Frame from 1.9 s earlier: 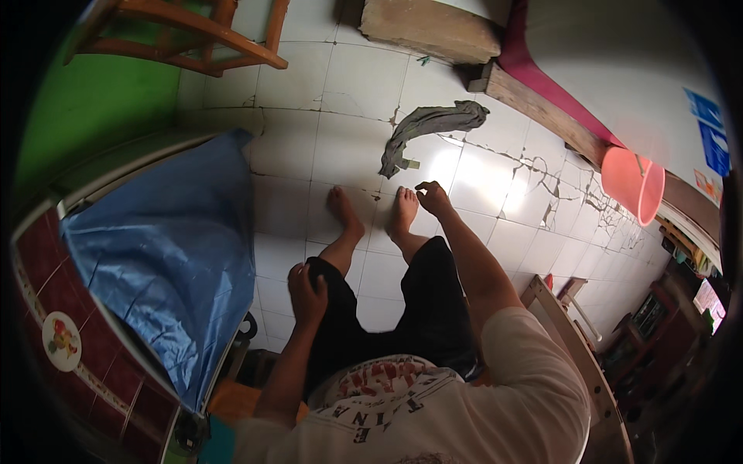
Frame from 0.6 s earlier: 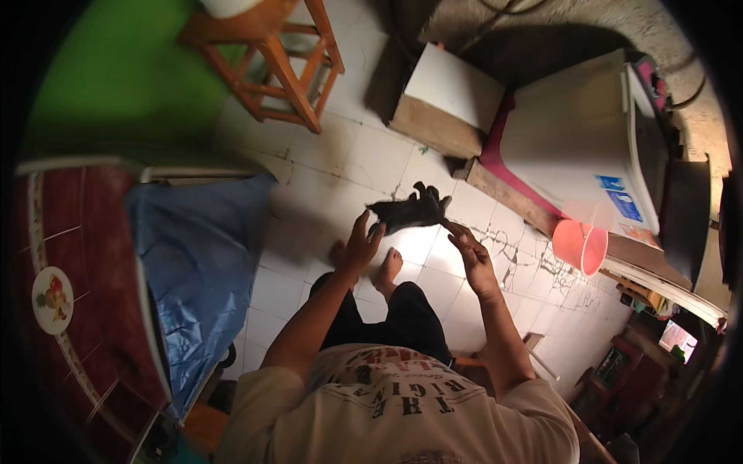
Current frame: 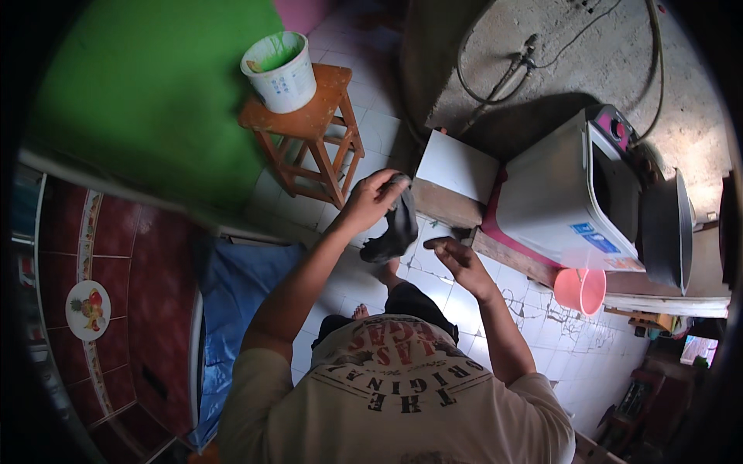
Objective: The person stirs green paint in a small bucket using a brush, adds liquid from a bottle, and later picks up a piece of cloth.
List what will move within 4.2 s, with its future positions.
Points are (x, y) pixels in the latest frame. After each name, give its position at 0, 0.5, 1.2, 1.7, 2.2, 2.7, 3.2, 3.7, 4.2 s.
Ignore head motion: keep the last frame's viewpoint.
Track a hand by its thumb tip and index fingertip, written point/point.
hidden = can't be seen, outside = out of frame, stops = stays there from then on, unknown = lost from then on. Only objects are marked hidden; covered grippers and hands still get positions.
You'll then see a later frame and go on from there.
grey cloth rag: (397, 227) (423, 73) (376, 7) outside outside outside outside (347, 5) (349, 33)
left hand: (406, 185)/(402, 184) (430, 34)/(421, 28) outside outside outside outside (269, 20)/(260, 28) (267, 57)/(264, 59) (280, 79)/(277, 82)
right hand: (439, 246)/(432, 237) (429, 63)/(431, 54) (418, 7)/(419, 8) (390, 57)/(393, 53) (337, 47)/(351, 30) (358, 46)/(357, 41) (399, 76)/(400, 72) (401, 93)/(407, 91) (403, 114)/(402, 111)

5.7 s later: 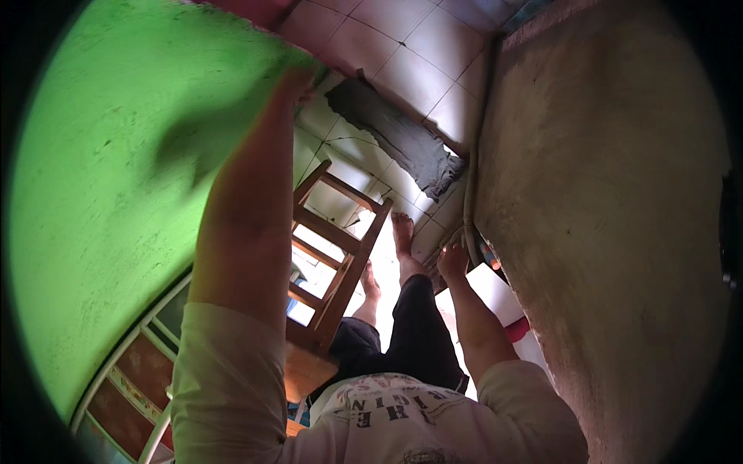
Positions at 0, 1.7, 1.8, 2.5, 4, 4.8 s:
left hand: (320, 66)/(314, 75) (231, 367)/(237, 353) (233, 368)/(238, 353) (249, 356)/(245, 347) (247, 357)/(242, 346) (259, 370)/(255, 356)
right hand: (443, 251)/(447, 248) (428, 189)/(434, 185) (433, 191)/(437, 189) (421, 224)/(424, 212) (472, 256)/(478, 250) (406, 165)/(418, 157)

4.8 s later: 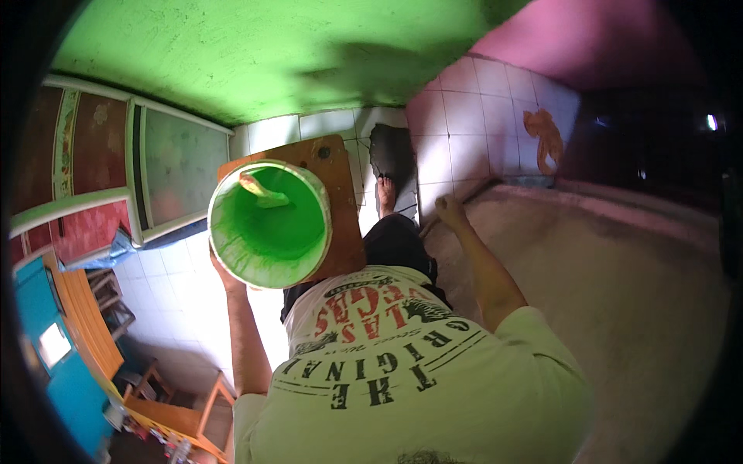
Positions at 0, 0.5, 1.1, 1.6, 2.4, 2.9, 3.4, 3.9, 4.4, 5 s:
left hand: (225, 240)/(227, 226) (236, 256)/(234, 242) (255, 244)/(238, 236) (260, 238)/(241, 236) (256, 238)/(240, 233) (229, 215)/(226, 211) (238, 208)/(239, 211) (218, 243)/(216, 243) (233, 278)/(237, 261) (193, 308)/(207, 301)
right hand: (435, 197)/(439, 199) outside outside outside outside (456, 85)/(456, 90) (419, 189)/(417, 196) (395, 201)/(395, 203) (347, 288)/(349, 286) (284, 359)/(287, 359)

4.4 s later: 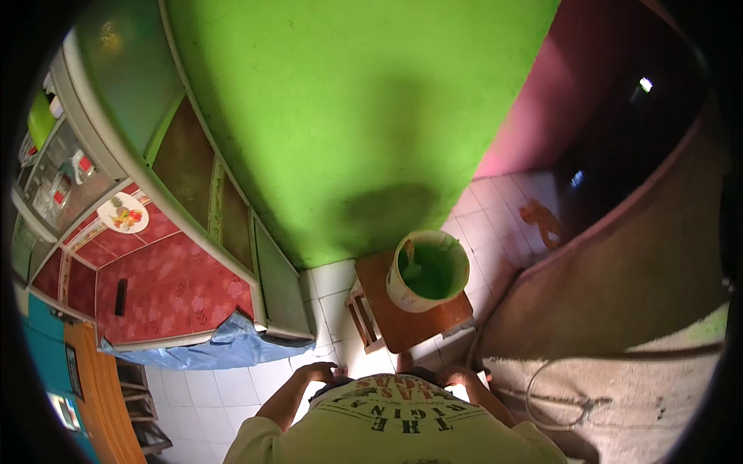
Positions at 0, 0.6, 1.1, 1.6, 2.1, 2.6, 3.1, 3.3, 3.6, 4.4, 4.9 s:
white bucket of green paint: (427, 270) (427, 270) (427, 270) (427, 270) (427, 270) (427, 270) (427, 270) (427, 270) (427, 270) (426, 274) (448, 253)
wooden stool: (397, 311) (397, 311) (397, 311) (397, 311) (397, 311) (397, 333) (426, 267) (425, 267) (424, 269) (413, 285) (413, 285)
left hand: (340, 378)/(339, 366) (303, 401)/(317, 396) (282, 406)/(300, 405) (291, 407)/(308, 398) (308, 396)/(319, 385) (370, 256)/(366, 255) (376, 261)/(365, 274) (376, 263)/(367, 274) (378, 264)/(368, 274) stops
right hand: (440, 378)/(440, 378) (410, 432)/(411, 434) (416, 392)/(411, 393) (436, 355)/(436, 356) (466, 315)/(474, 317) (459, 308)/(463, 297) (461, 299)/(455, 314) (463, 299)/(461, 307) (474, 279)/(470, 276) (465, 291)/(462, 289) (492, 270)/(492, 267)

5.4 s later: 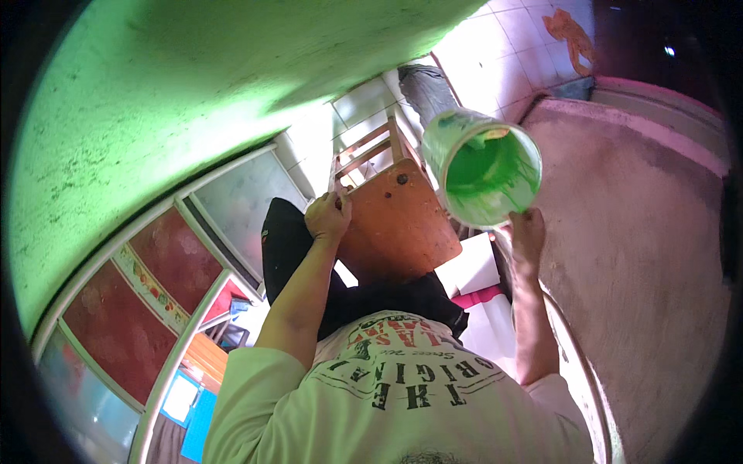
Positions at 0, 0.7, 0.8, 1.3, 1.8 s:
white bucket of green paint: (483, 169) (463, 167) (463, 166) (447, 165) (439, 167)
left hand: (346, 193)/(338, 195) (354, 196)/(331, 185) (384, 207)/(349, 180) (390, 244)/(360, 184) (385, 245)/(354, 186)
right hand: (509, 210)/(509, 211) (462, 198)/(470, 199) (465, 198)/(472, 202) (458, 198)/(472, 199) (450, 199)/(457, 206)

